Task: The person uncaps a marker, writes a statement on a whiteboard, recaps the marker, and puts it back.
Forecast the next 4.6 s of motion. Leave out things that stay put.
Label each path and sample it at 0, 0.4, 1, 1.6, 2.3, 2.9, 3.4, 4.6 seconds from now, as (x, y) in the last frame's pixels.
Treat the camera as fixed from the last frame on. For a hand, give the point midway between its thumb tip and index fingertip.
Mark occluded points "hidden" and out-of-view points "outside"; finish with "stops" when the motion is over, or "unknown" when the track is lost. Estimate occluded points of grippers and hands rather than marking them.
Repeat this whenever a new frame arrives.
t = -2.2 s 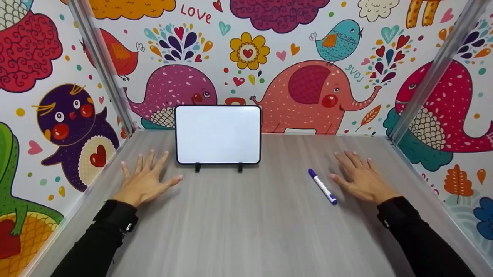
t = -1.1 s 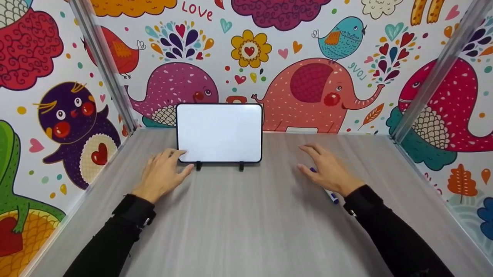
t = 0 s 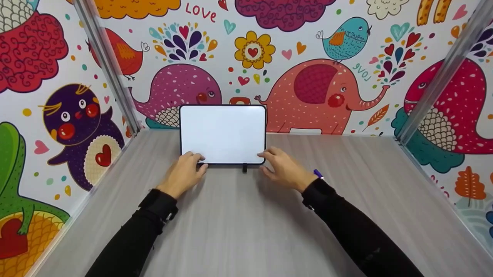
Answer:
small black-framed whiteboard: (223, 135) (223, 135) (223, 135) (223, 135) (225, 135) (230, 138) (233, 139) (244, 143)
left hand: (204, 167) (205, 168) (206, 170) (207, 172) (208, 173) (214, 176) (217, 179) (223, 182)
right hand: (259, 166) (248, 168) (241, 172) (242, 173) (245, 173) (250, 175) (254, 176) (266, 178)

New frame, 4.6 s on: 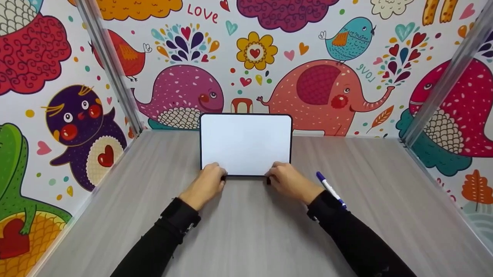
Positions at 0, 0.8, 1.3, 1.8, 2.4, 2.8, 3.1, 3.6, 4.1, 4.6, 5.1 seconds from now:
small black-framed whiteboard: (246, 145) (255, 148) (261, 151) (268, 154) (272, 157) (272, 157) (273, 158) (274, 161) stops
left hand: (224, 183) (232, 187) (239, 188) (244, 194) (247, 196) (248, 197) (248, 197) (250, 199) stops
right hand: (268, 180) (276, 185) (283, 188) (290, 192) (294, 194) (294, 195) (295, 195) (298, 199) (298, 202) (302, 194) (327, 177)

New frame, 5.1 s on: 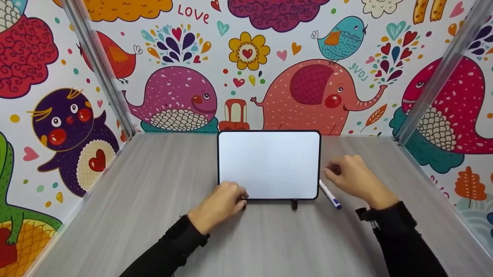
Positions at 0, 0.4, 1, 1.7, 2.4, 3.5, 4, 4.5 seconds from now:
white and blue marker: (327, 192) (327, 192) (327, 192) (327, 192) (334, 178) (310, 164) (293, 177) (285, 189)
blue marker cap: hidden hidden hidden hidden (326, 161) (301, 149) (283, 166) (269, 182)
left hand: (245, 203) (244, 202) (247, 197) (246, 193) (246, 191) (264, 192) (265, 186) (267, 189)
right hand: (322, 178) (327, 182) (325, 190) (324, 196) (333, 184) (314, 176) (301, 189) (290, 197)

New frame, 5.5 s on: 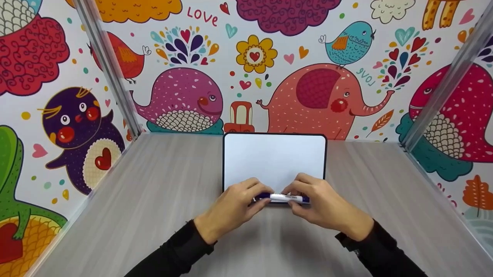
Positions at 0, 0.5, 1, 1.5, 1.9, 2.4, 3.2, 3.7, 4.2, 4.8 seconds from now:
left hand: (272, 202) (272, 202) (272, 203) (275, 207) (273, 210) (269, 213) (273, 212) (273, 210) (273, 206) (258, 192)
right hand: (287, 204) (283, 203) (283, 204) (278, 207) (278, 210) (277, 211) (278, 211) (277, 209) (279, 207) (284, 200)

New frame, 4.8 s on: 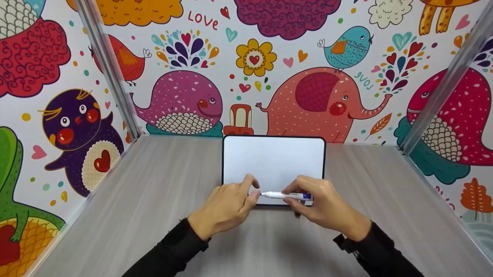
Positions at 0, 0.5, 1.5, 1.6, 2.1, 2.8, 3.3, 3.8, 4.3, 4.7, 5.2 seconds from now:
white and blue marker: (287, 195) (292, 190) (293, 189) (293, 189) (294, 189) (296, 187) (295, 187) (293, 190) (289, 194) (283, 200) (280, 203)
left hand: (258, 195) (247, 206) (258, 232) (258, 232) (257, 233) (257, 232) (263, 220) (267, 212) (266, 201) (271, 203) (273, 209)
right hand: (284, 202) (291, 197) (291, 197) (291, 197) (292, 196) (293, 194) (293, 194) (291, 196) (286, 201) (281, 205) (279, 208)

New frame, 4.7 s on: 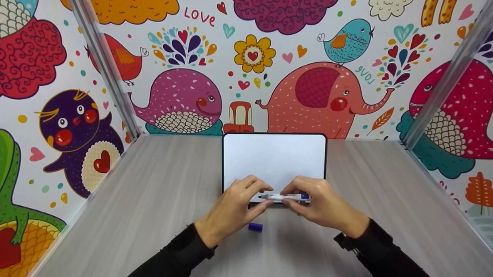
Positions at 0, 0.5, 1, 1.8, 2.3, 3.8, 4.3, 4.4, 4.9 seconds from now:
white and blue marker: (284, 198) (281, 201) (283, 197) (285, 194) (286, 195) (271, 165) (251, 164) (249, 163) (245, 162)
left hand: (272, 202) (274, 207) (272, 203) (273, 200) (273, 201) (223, 170) (224, 174) stops
right hand: (283, 203) (280, 206) (281, 201) (279, 200) (277, 200) (262, 169) (244, 167) (242, 168) (239, 166)

